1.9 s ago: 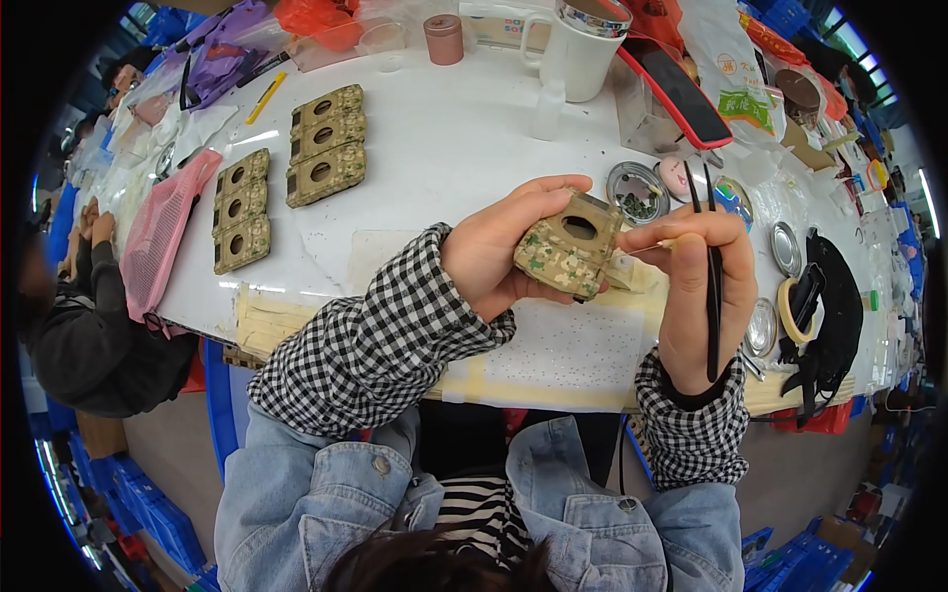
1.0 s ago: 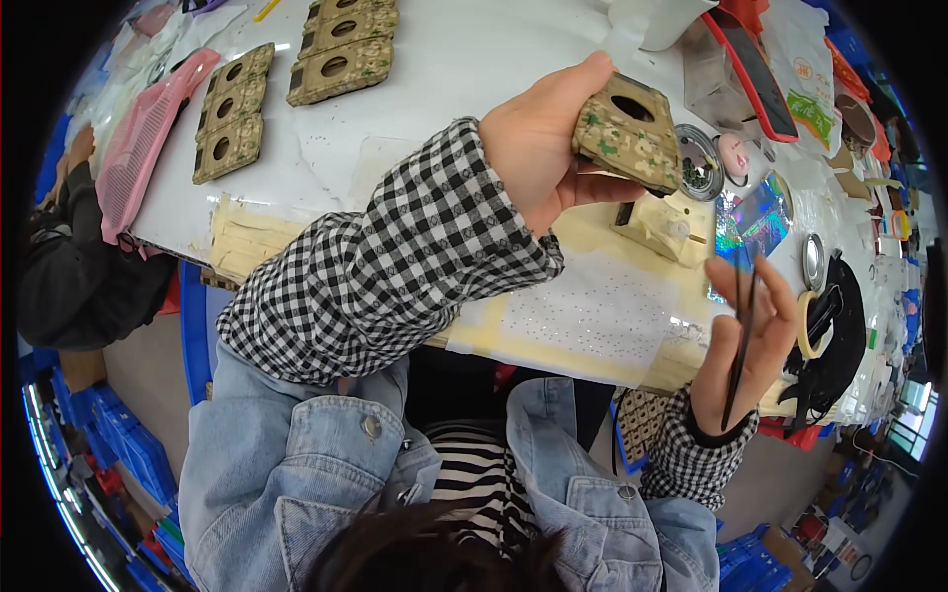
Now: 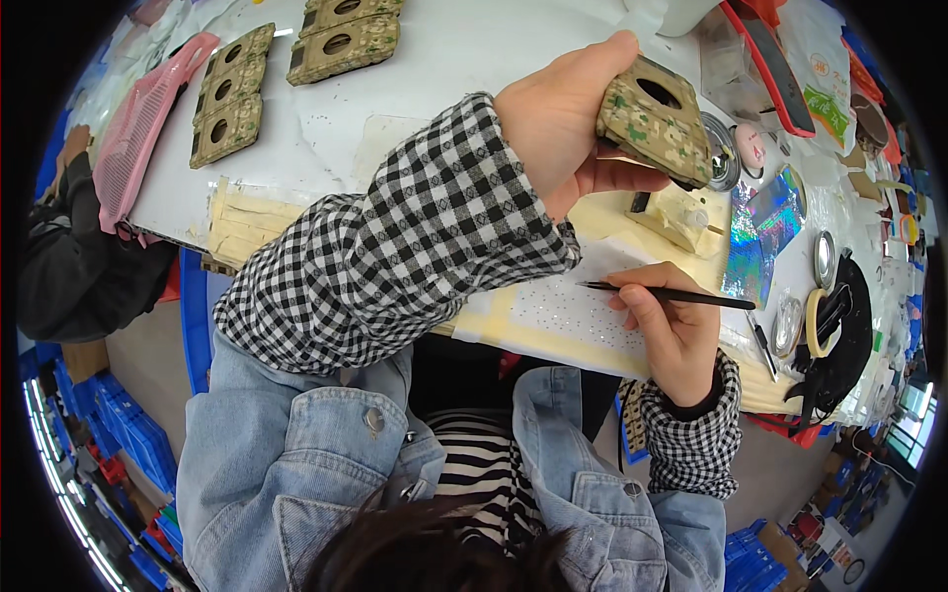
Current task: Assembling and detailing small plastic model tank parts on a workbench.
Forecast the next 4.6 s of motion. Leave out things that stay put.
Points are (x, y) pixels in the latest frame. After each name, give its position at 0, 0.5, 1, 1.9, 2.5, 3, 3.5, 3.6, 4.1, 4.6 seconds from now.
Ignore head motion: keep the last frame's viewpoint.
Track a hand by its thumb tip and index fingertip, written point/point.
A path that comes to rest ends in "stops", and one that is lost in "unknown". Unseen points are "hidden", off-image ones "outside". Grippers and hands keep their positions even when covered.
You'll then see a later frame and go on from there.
camouflage model tank hull: (655, 120) (656, 121) (655, 119) (657, 120) (658, 121) (645, 156) (641, 162) stops
black tweezers: (670, 293) (669, 291) (669, 292) (670, 290) (676, 292) (846, 309) (837, 260) stops
left hand: (631, 38)/(666, 88) (626, 37)/(662, 88) (627, 38)/(664, 89) (628, 37)/(665, 88) (627, 36)/(666, 90) (646, 72)/(676, 117) (644, 78)/(676, 131) stops
right hand: (625, 290)/(618, 282) (626, 290)/(618, 283) (627, 288)/(616, 283) (629, 286)/(618, 281) (637, 286)/(625, 281) (825, 282)/(808, 260) (789, 225)/(765, 203) (787, 230)/(768, 205) (770, 231)/(755, 206) (774, 228)/(759, 204)

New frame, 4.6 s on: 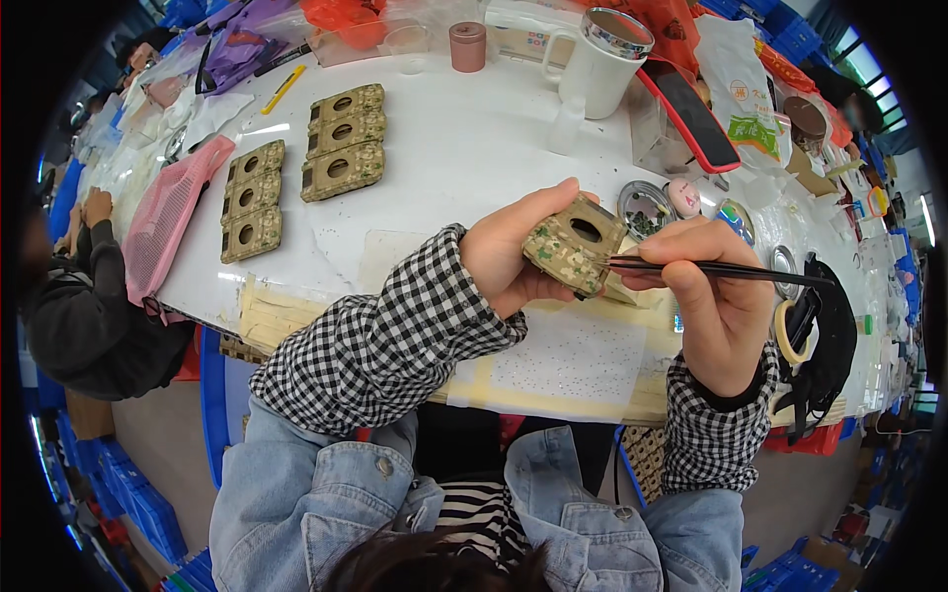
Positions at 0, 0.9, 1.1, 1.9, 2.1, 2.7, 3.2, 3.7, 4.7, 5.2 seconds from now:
camouflage model tank hull: (575, 244) (571, 246) (574, 246) (574, 244) (573, 241) (573, 241) (572, 240) (573, 242) (470, 146) (484, 151)
black tweezers: (721, 271) (717, 273) (717, 272) (717, 267) (716, 267) (714, 268) (713, 269) (715, 272) (776, 272) (771, 273)
left hand: (566, 181)/(604, 212) (563, 182)/(602, 212) (566, 182)/(605, 213) (563, 182)/(604, 214) (560, 178)/(601, 209) (561, 178)/(601, 211) (561, 177)/(601, 211) (562, 179)/(602, 213) (464, 114)/(454, 108) (482, 128)/(446, 102)
right hand: (662, 265)/(649, 251) (659, 267)/(647, 253) (662, 265)/(649, 251) (672, 262)/(652, 247) (670, 260)/(653, 244) (663, 263)/(648, 246) (662, 261)/(646, 245) (665, 262)/(648, 246) (767, 239)/(745, 217) (761, 229)/(739, 209)

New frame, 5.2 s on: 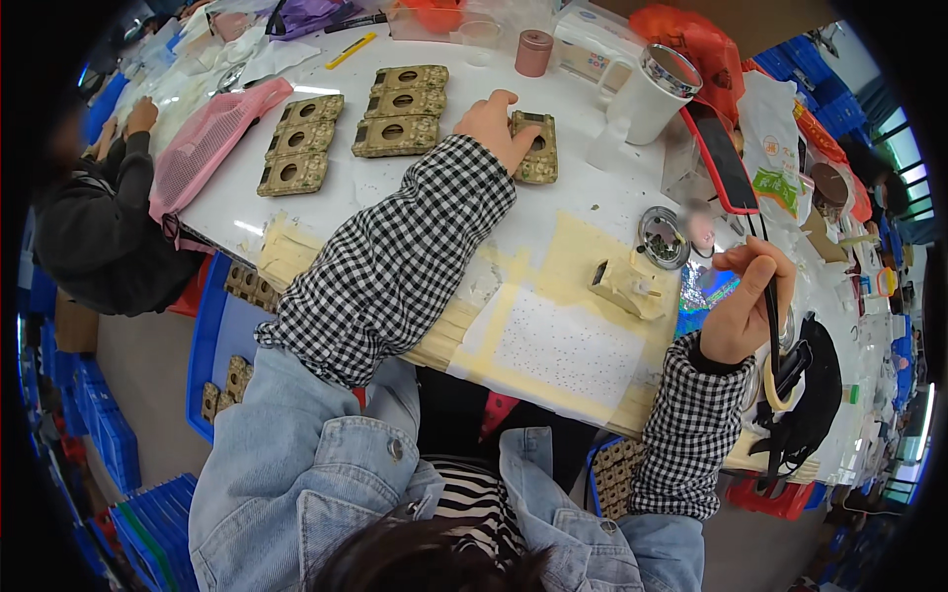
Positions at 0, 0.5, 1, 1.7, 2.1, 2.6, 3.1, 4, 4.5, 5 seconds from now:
camouflage model tank hull: (396, 136) (396, 136) (401, 152) (450, 122) (591, 177) (594, 197) (611, 215) (617, 231) (609, 219) (601, 208)
black tweezers: (770, 299) (772, 305) (781, 304) (775, 293) (759, 295) (710, 313) (684, 321) (771, 353) (745, 326) (692, 319)
thin glue applicator stick: (652, 293) (652, 293) (652, 293) (652, 293) (652, 293) (652, 293) (656, 294) (727, 294) (708, 297) (663, 277)
left hand: (533, 130)/(505, 99) (504, 124)/(481, 103) (389, 179)/(391, 149) (414, 103)/(429, 92) (563, 115)/(605, 141) (566, 138)/(607, 172) (584, 162)/(631, 183) (608, 180)/(640, 182) unknown
right hand: (767, 258)/(750, 240) (776, 264)/(760, 244) (786, 265)/(768, 244) (780, 255)/(763, 236) (756, 247)/(748, 260) (683, 288)/(688, 274) (659, 304)/(675, 283) (756, 322)/(751, 302) (735, 297)/(723, 290) (670, 289)/(684, 285)

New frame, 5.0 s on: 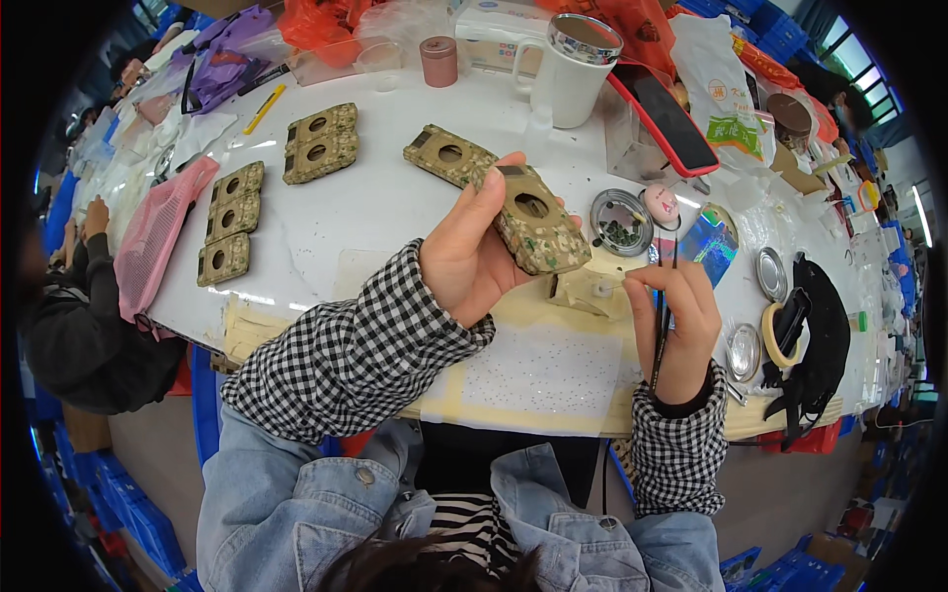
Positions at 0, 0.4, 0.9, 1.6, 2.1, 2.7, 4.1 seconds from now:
camouflage model tank hull: (532, 219) (535, 224) (547, 245) (544, 245) (543, 245) (543, 248) hidden
black tweezers: (664, 314) (666, 326) (632, 338) (634, 342) (631, 349) (630, 353) (674, 335)
left hand: (486, 170)/(532, 163) (480, 172)/(535, 171) (502, 187)/(547, 174) (511, 201)/(540, 157) (513, 200)/(538, 152) (521, 217)/(541, 151) unknown
right hand: (632, 285)/(647, 279) (620, 301)/(646, 256) (591, 309)/(601, 275) (591, 315)/(602, 282) (590, 318)/(598, 286) (585, 320)/(599, 292) (648, 294)/(648, 279)

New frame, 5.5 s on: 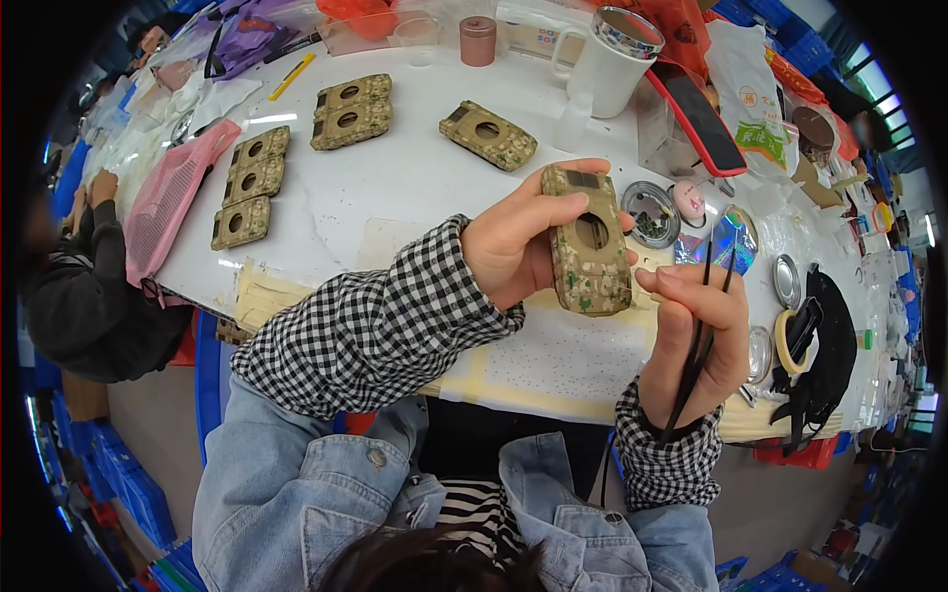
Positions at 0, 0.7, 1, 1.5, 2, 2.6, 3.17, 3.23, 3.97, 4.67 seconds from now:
camouflage model tank hull: (587, 240) (589, 241) (589, 241) (575, 210) (575, 199) stops
black tweezers: (701, 334) (686, 329) (688, 333) (686, 314) (660, 396) (598, 321) (591, 320) stops
left hand: (576, 190)/(606, 169) (578, 193)/(607, 171) (578, 192)/(606, 172) (555, 161)/(585, 153) (549, 149)/(576, 144) (556, 147)/(577, 146) (561, 151)/(570, 147) stops
right hand: (656, 298)/(669, 281) (640, 288)/(655, 275) (655, 290)/(664, 275) (668, 276)/(680, 269) (657, 421)/(666, 325) (553, 329)/(549, 326) stops

